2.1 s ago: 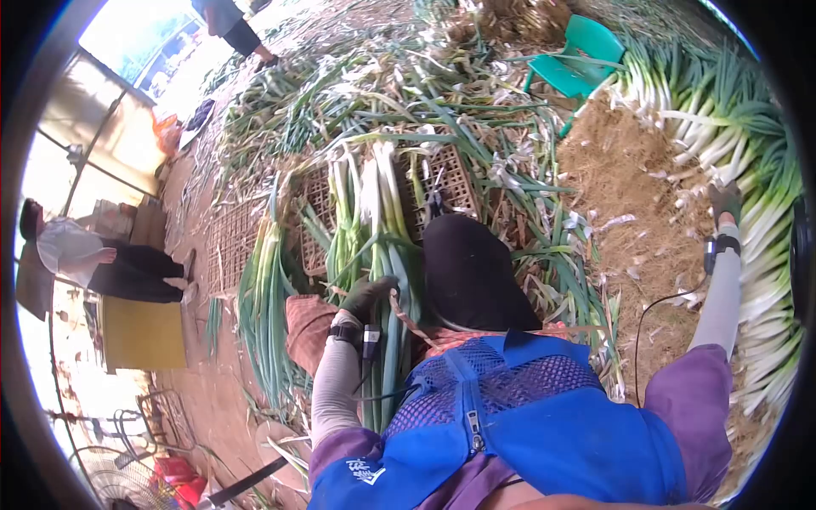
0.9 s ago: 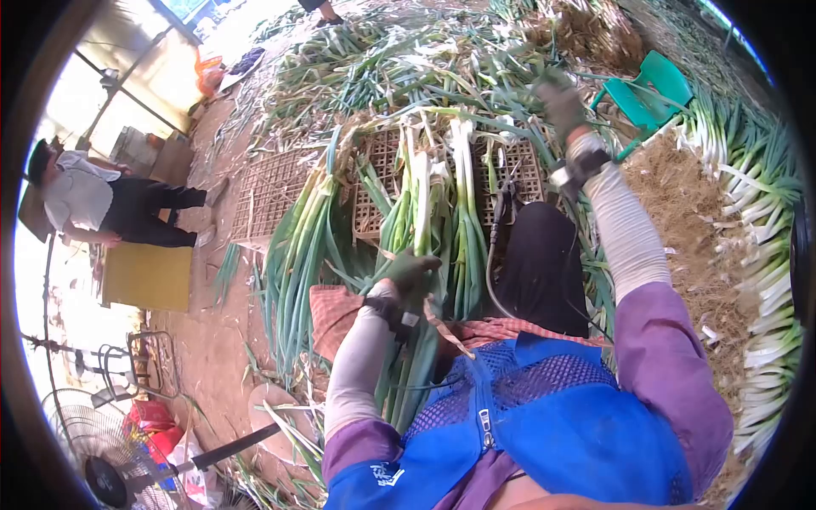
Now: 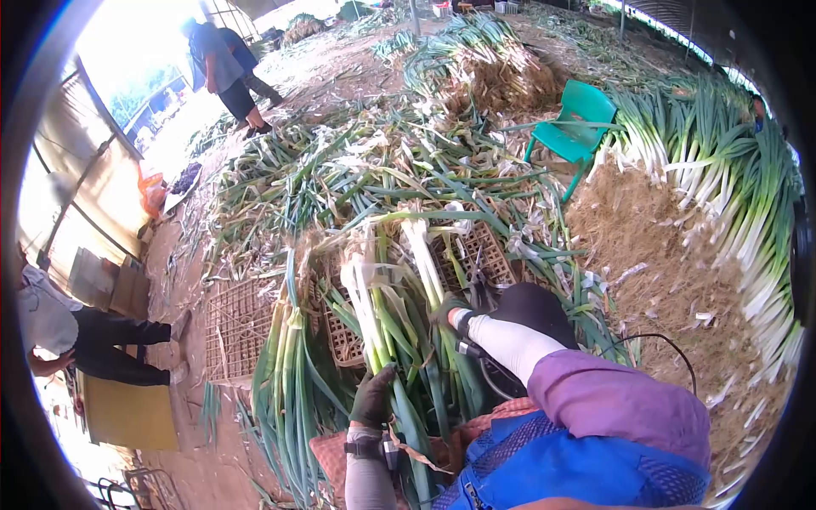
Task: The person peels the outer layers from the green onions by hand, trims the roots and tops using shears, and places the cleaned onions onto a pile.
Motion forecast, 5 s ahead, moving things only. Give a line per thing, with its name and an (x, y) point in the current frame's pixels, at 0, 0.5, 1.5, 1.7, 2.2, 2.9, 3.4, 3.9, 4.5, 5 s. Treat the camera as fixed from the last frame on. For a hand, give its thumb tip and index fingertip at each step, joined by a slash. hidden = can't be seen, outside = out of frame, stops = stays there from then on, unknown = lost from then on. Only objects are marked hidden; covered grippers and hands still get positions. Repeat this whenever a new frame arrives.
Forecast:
bunch of long thick green onions: (380, 351) (351, 367) (393, 331) (473, 318) (492, 335) (455, 333) (456, 329) (396, 345) (439, 337) (469, 336)
left hand: (386, 365)/(394, 365) (361, 381)/(367, 367) (416, 331)/(405, 305) (501, 341)/(488, 301) (526, 357)/(510, 322) (473, 355)/(467, 309) (487, 349)/(473, 317) (420, 353)/(405, 322) (473, 356)/(457, 323) (496, 357)/(484, 328)
right hand: (430, 322)/(444, 302) (422, 280)/(412, 287) (470, 326)/(459, 236) (446, 199)/(475, 116) (531, 62)/(531, 44) (474, 234)/(440, 222) (593, 72)/(593, 68) (631, 298)/(629, 285) (498, 99)/(491, 39) (503, 61)/(487, 46)

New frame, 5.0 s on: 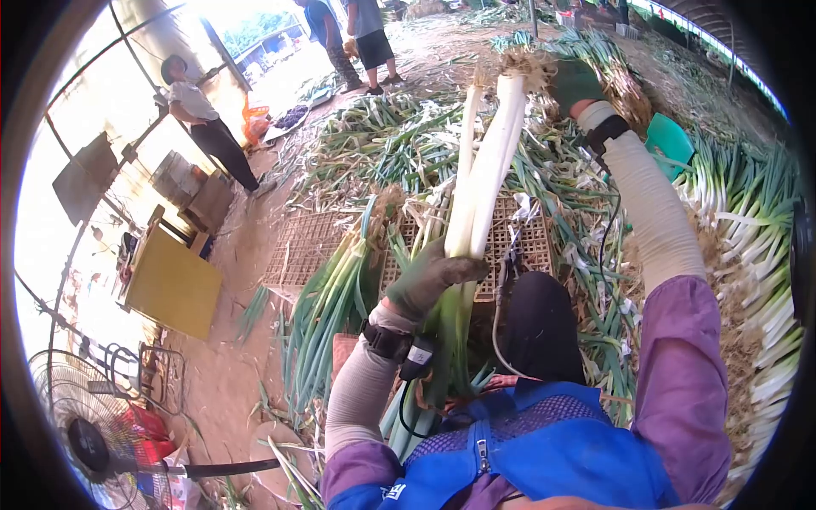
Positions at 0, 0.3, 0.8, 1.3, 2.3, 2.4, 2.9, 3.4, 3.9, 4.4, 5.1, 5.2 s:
bunch of long thick green onions: (465, 249) (451, 254) (222, 216) (131, 220) (379, 274) (395, 277) (437, 290) (459, 288) (482, 296) (738, 138) (785, 332) hidden
left hand: (477, 266)/(482, 252) (461, 282)/(464, 265) (199, 169)/(204, 146) (103, 129)/(101, 124) (400, 271)/(399, 241) (418, 271)/(417, 240) (464, 303)/(461, 278) (482, 312)/(480, 282) (500, 324)/(500, 303) (450, 234)/(452, 202) (550, 253)/(545, 241) (527, 271)/(522, 260)
right hand: (548, 72)/(538, 59) (582, 59)/(584, 54) (517, 203)/(502, 164) (347, 254)/(318, 214) (426, 250)/(400, 202) (443, 254)/(418, 215) (543, 207)/(544, 202) (635, 76)/(641, 65) (486, 290)/(479, 281) (751, 149)/(750, 138) unknown

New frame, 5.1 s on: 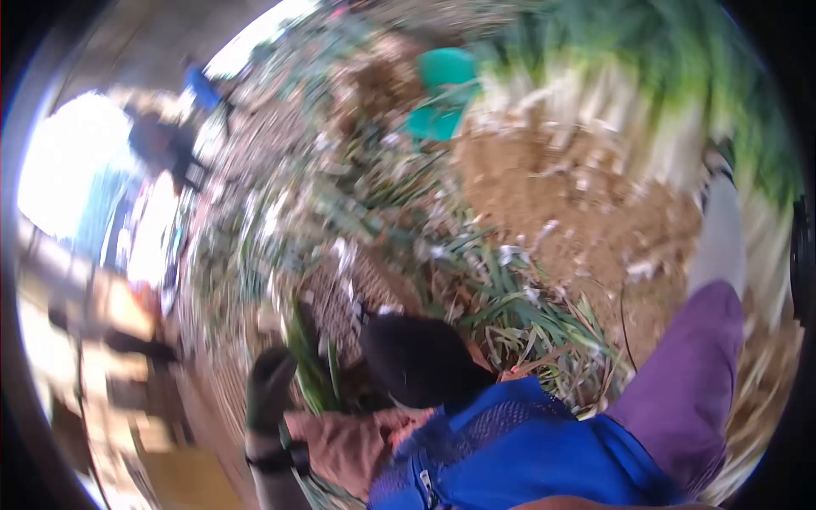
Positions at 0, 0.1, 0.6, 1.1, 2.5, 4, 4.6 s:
bunch of green onions with loose skins: (306, 357) (306, 357) (306, 357) (297, 354) (306, 329) (292, 344) (295, 361)
left hand: (290, 363)/(287, 351) (297, 378)/(294, 367) (293, 393)/(291, 392) (296, 375)/(295, 379) (308, 364)/(298, 366) (282, 365)/(286, 356) (270, 361)/(276, 355)
right hand: (699, 126)/(702, 113) (695, 122)/(699, 109) (508, 142)/(511, 130) (303, 347)/(303, 344) (283, 317)/(289, 312) (279, 347)/(281, 348) (289, 369)/(289, 362)

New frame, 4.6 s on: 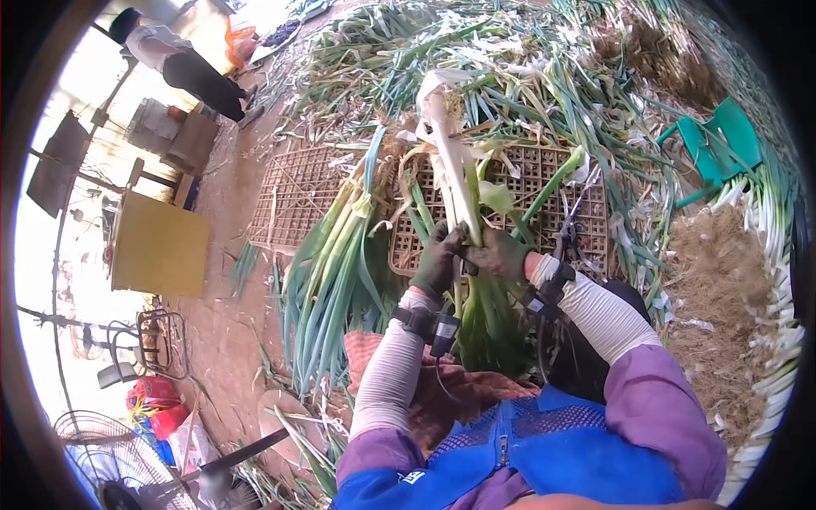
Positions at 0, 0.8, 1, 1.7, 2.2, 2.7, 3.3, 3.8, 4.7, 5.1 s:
bunch of green onions with loose skins: (472, 242) (441, 253) (464, 251) (467, 263) (472, 258) (468, 250) (446, 250) (474, 249) (466, 249) (473, 243)
left hand: (459, 227)/(463, 221) (458, 235)/(455, 220) (473, 248)/(478, 233) (473, 290)/(488, 272) (489, 261)/(488, 249) (479, 253)/(463, 239) (461, 248)/(448, 242) (481, 252)/(465, 242) (481, 251)/(473, 237) (485, 258)/(464, 242)
right hand: (467, 252)/(467, 240) (518, 168)/(505, 166) (483, 230)/(479, 220) (502, 217)/(485, 209) (614, 55)/(606, 40) (463, 200)/(462, 183) outside (469, 186)/(475, 175) (483, 217)/(465, 198) (475, 198)/(477, 185)

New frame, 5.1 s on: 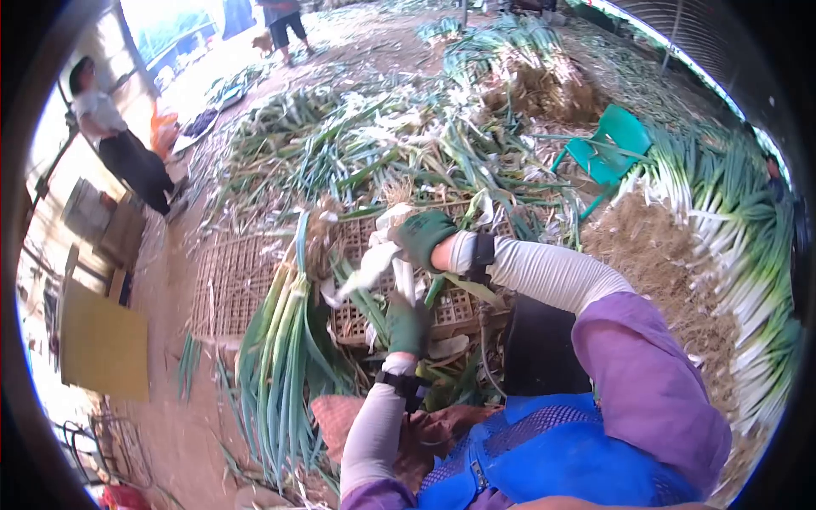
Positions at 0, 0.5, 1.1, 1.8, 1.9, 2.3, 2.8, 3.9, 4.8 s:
bunch of green onions with loose skins: (408, 291) (401, 291) (400, 293) (366, 300) (376, 300) (396, 309) (406, 305) (682, 141) (766, 267)
left hand: (422, 300)/(400, 293) (408, 293)/(393, 289) (411, 297)/(394, 294) (374, 295)/(371, 288) (382, 296)/(382, 285) (379, 296)/(389, 298) (402, 304)/(410, 296) (515, 239)/(504, 211) (506, 348)/(504, 352)
right hand: (403, 249)/(402, 239) (397, 218)/(390, 215) (460, 97)/(439, 77) (417, 123)/(421, 89) (387, 165)/(383, 122) (383, 267)/(374, 265) (388, 287)/(377, 278) (758, 172)/(762, 157) (742, 270)/(752, 269)

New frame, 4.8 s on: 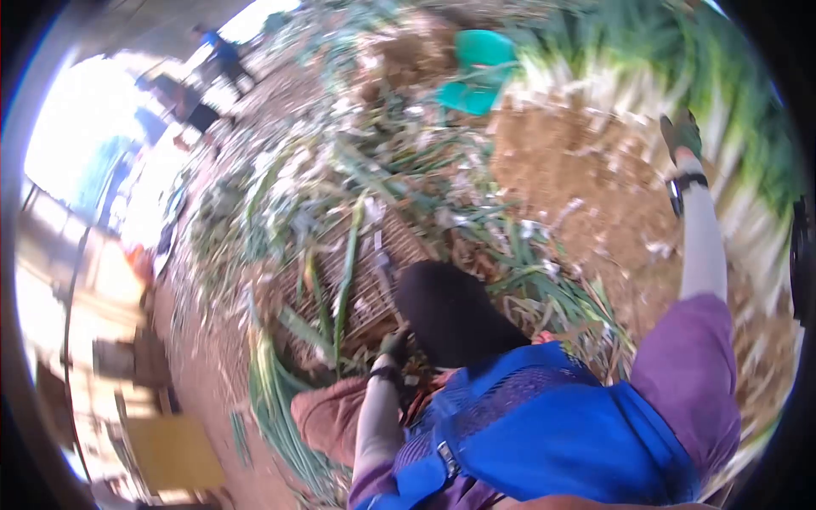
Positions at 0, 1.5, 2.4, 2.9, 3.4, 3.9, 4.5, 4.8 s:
metal shears tool with hose: (384, 264) (365, 293) (361, 287) (359, 293) (367, 300) (367, 347) (342, 330) (320, 305)
thick green onion: hidden (271, 361) (289, 340) (250, 327) (336, 344) (336, 350) (336, 350) (331, 345)
left hand: (409, 326)/(411, 330) (283, 368)/(260, 368) (293, 352)/(289, 354) (251, 316)/(246, 320) (338, 353)/(341, 355) (325, 351)/(333, 350) (321, 353)/(333, 353) (327, 351)/(335, 353)
right hand: (661, 117)/(678, 109) (364, 322)/(367, 293) (364, 313)/(369, 288) (365, 313)/(370, 291) (361, 324)/(371, 303) (375, 370)/(376, 349) (348, 347)/(352, 331) (325, 322)/(332, 306)

